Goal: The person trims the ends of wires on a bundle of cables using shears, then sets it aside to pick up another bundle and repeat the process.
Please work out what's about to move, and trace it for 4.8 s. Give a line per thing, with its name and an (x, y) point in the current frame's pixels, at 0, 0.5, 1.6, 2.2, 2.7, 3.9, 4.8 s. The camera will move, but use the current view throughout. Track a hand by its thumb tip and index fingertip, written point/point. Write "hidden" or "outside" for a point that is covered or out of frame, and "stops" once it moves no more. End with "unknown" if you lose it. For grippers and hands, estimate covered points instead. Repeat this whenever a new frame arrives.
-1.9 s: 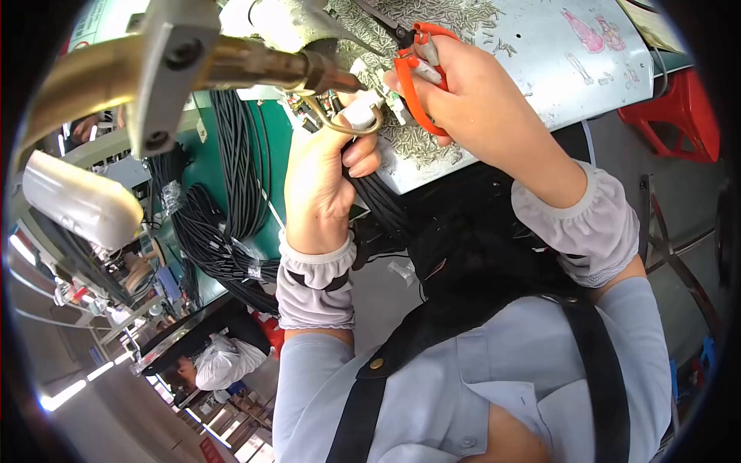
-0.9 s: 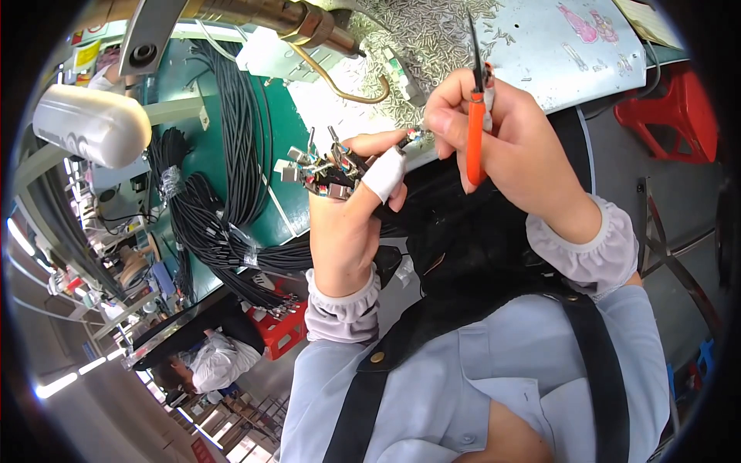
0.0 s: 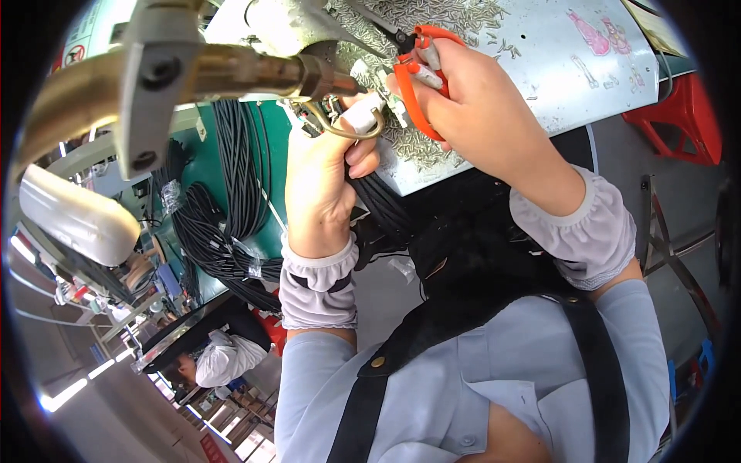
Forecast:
orange-handled shears: (411, 56) (409, 60) (458, 245) (498, 178) (486, 200) (465, 224) (419, 56)
bundle of black cables with metal connectors: (373, 192) (373, 197) (356, 217) (362, 228) (368, 231) (336, 158) (368, 190)
left hand: (360, 107)/(364, 102) (360, 110)/(359, 103) (408, 210)/(416, 174) (421, 202)/(401, 178) (423, 202)/(405, 185) (388, 145)/(386, 130) (359, 109)/(358, 103)
right hand: (405, 81)/(419, 82) (407, 84)/(418, 84) (451, 189)/(430, 173) (441, 193)/(439, 174) (442, 187)/(443, 178) (454, 215)/(452, 204) (404, 83)/(400, 89)

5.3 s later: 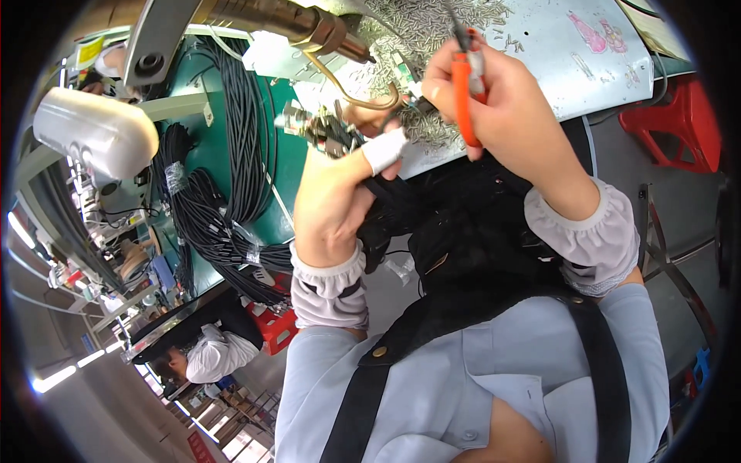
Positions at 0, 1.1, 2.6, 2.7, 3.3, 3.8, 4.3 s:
orange-handled shears: (465, 64) (488, 219) (471, 193) (461, 194) (485, 85) (425, 49) (426, 53)
bundle of black cables with metal connectors: (336, 137) (370, 217) (364, 201) (364, 200) (382, 177) stops
left hand: (387, 125)/(387, 105) (422, 183)/(413, 168) (420, 176)/(406, 158) (419, 176)/(405, 155) (377, 99)/(378, 88) (367, 88)/(372, 83) (375, 95)/(373, 87)
right hand: (430, 86)/(436, 89) (451, 167)/(440, 153) (452, 211)/(484, 197) (445, 209)/(479, 195) (457, 106)/(467, 117) (424, 72)/(434, 74) (422, 75)/(436, 78)

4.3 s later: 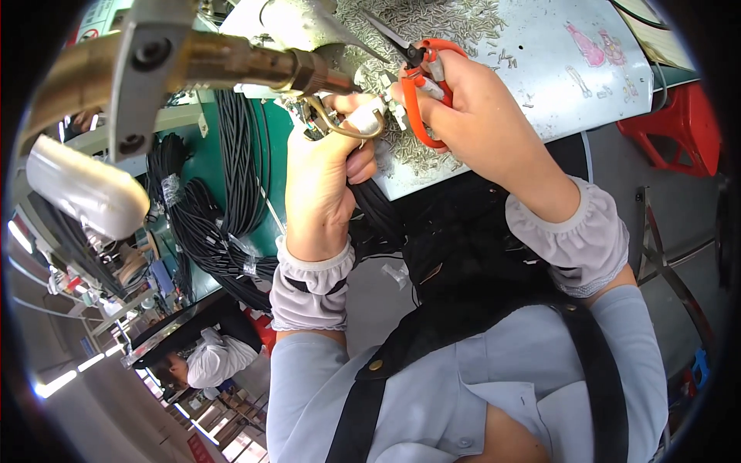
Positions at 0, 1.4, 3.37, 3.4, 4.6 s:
orange-handled shears: (417, 69) (409, 66) (477, 240) (473, 241) (472, 261)
bundle of black cables with metal connectors: (368, 199) (370, 196) (341, 219) (342, 220) (350, 238)
left hand: (365, 114)/(363, 106) (360, 111)/(360, 112) (391, 210)/(390, 183) (393, 210)/(393, 185) (411, 216)/(392, 195)
right hand: (412, 92)/(427, 95) (411, 88)/(415, 88) (434, 195)/(422, 185) (434, 194)/(422, 185) (439, 195)/(433, 195)

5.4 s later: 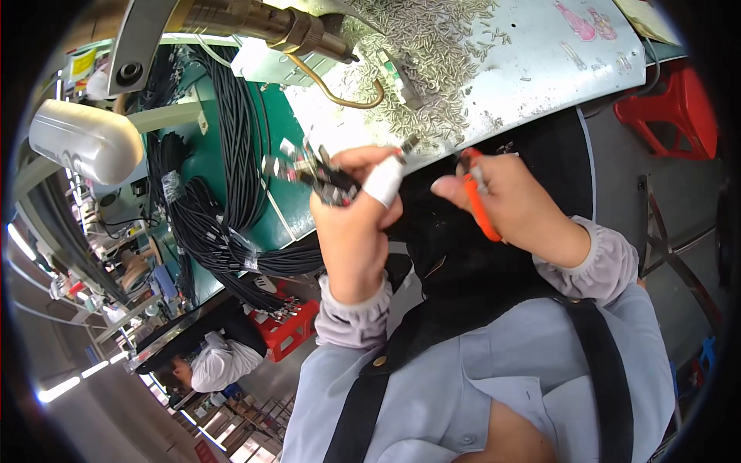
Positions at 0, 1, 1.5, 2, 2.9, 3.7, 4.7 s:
orange-handled shears: (474, 185) (416, 46) (487, 118) (488, 193) (481, 141) (478, 137) (416, 45)
bundle of black cables with metal connectors: (330, 182) (378, 177) (331, 190) (343, 202) (349, 199) (328, 123) (377, 180)
left hand: (390, 170)/(381, 156) (363, 94)/(362, 86) (384, 161)/(383, 135) (403, 193)/(401, 172) (410, 184)/(395, 163) (373, 109)/(376, 100) (366, 97)/(365, 90)
right hand: (441, 190)/(468, 199) (400, 70)/(413, 77) (435, 113)/(445, 117) (438, 166)/(430, 142) (431, 159)/(435, 157) (438, 151)/(458, 175) (411, 70)/(413, 72)

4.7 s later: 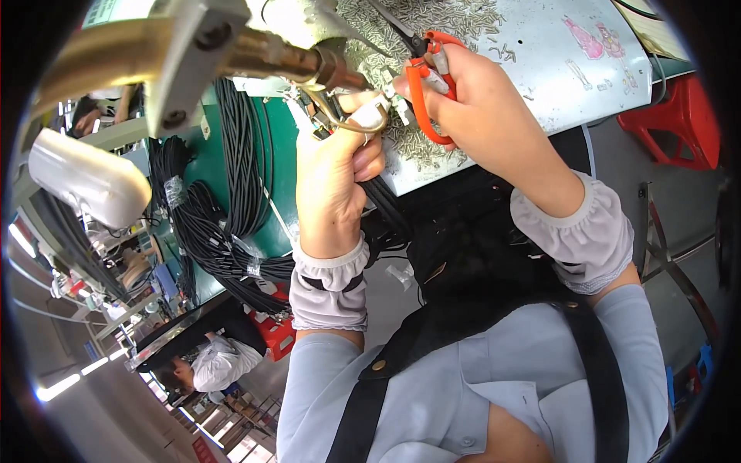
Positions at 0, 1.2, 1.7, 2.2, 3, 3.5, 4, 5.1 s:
orange-handled shears: (421, 60) (415, 55) (416, 57) (416, 58) (460, 191) (474, 264) (476, 248) (484, 196)
bundle of black cables with metal connectors: (380, 197) (378, 191) (378, 192) (379, 192) (384, 230) (347, 239) (358, 229) (333, 169)
left hand: (370, 113)/(369, 106) (368, 106)/(374, 102) (366, 109)/(372, 102) (364, 106)/(367, 102) (426, 216)/(423, 183) (405, 224)/(401, 187) (418, 222)/(411, 197) (392, 160)/(389, 146)
right hand: (417, 86)/(418, 87) (406, 80)/(423, 85) (407, 81)/(418, 82) (410, 82)/(411, 78) (438, 172)/(442, 162) (439, 207)/(428, 202) (451, 199)/(440, 184) (452, 208)/(476, 205)

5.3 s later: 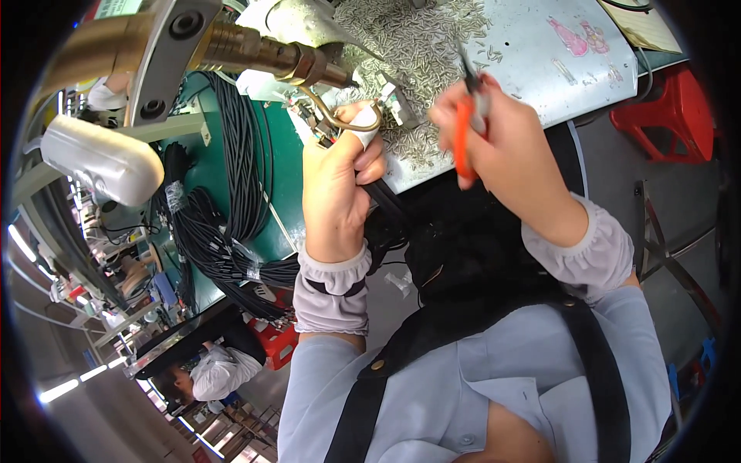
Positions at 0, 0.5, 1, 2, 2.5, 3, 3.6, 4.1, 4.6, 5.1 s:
orange-handled shears: (471, 102) (406, 67) (418, 69) (475, 234) (477, 207) (491, 222) (478, 180) (413, 60) (410, 66) (474, 152)
bundle of black cables with metal connectors: (382, 197) (373, 190) (378, 198) (358, 219) (355, 203) (353, 206) (328, 155) (375, 189) (373, 190) (372, 208)
left hand: (367, 115)/(369, 112) (360, 111)/(360, 108) (368, 121)/(369, 112) (403, 197)/(394, 171) (412, 192)/(409, 171) (412, 195)/(403, 177) (387, 146)/(387, 137) (363, 110)/(365, 107) (362, 109)/(362, 108) (402, 186)/(413, 180)
right hand: (434, 119)/(443, 131) (403, 87)/(414, 93) (405, 91)/(413, 97) (450, 167)/(437, 170) (445, 170)/(435, 160) (447, 173)/(454, 166) (452, 190)/(477, 197) (397, 88)/(420, 94) (393, 92)/(417, 92) (426, 172)/(431, 161)

